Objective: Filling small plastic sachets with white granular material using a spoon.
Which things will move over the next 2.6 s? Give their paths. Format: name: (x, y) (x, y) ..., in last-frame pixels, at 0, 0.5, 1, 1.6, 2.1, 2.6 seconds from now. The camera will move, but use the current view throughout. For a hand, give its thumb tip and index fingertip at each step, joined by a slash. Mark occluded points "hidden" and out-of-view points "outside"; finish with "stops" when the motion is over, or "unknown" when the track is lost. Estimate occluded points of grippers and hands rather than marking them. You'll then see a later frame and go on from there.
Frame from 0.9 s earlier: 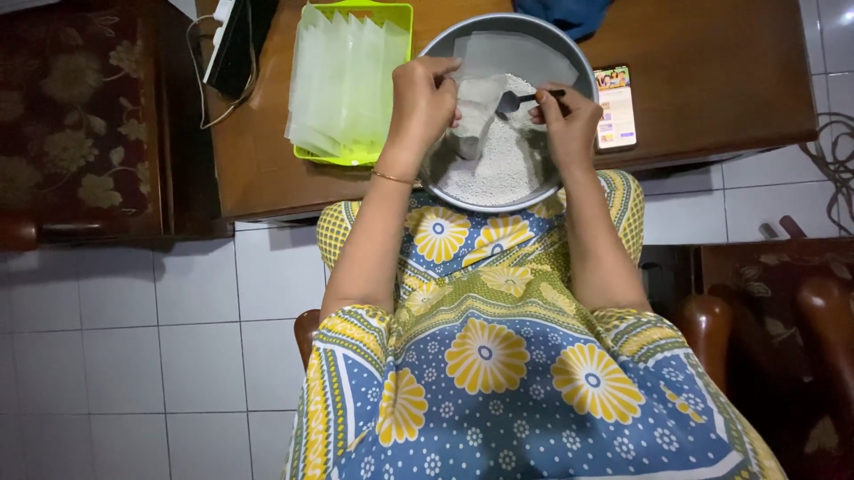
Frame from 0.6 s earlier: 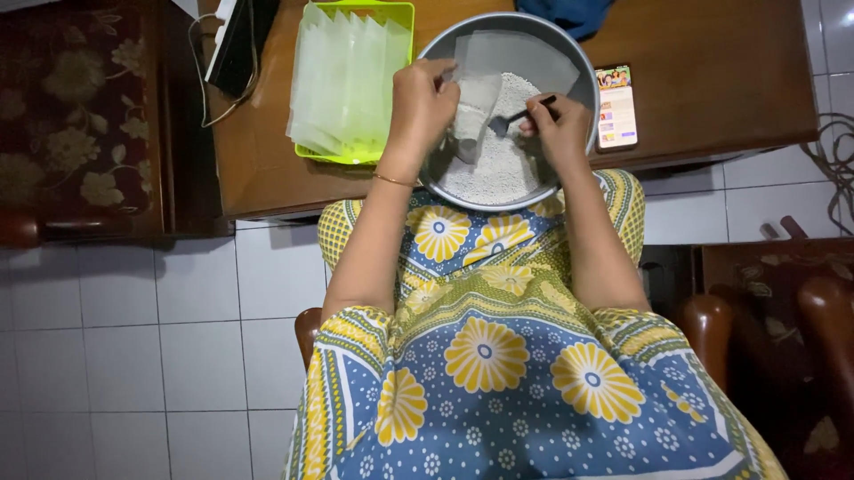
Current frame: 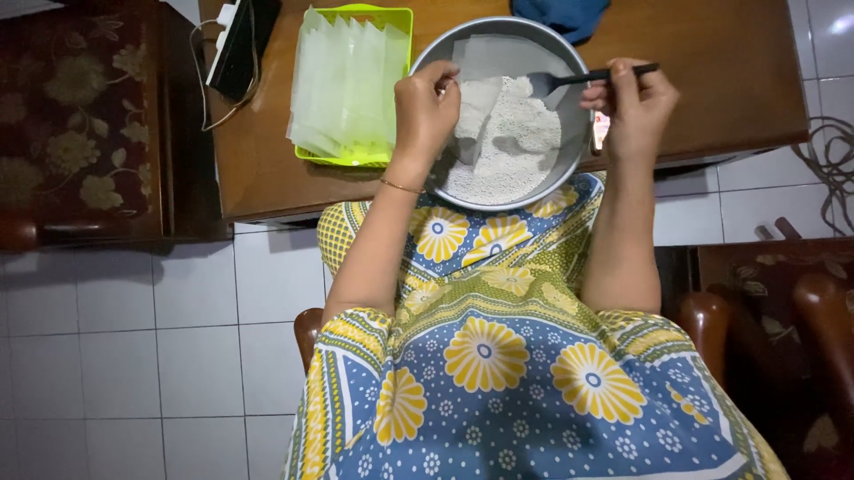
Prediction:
black plastic spoon: (588, 77) (528, 68) (549, 92) (525, 106) (552, 99) (590, 71)
left hand: (448, 82)/(460, 72) (454, 84)/(464, 69) (455, 88)/(464, 72) stops
right hand: (616, 63)/(609, 64) (552, 56)/(543, 59) (568, 84)/(563, 84) (521, 98)/(515, 96) (567, 91)/(564, 92) (628, 60)/(621, 60)

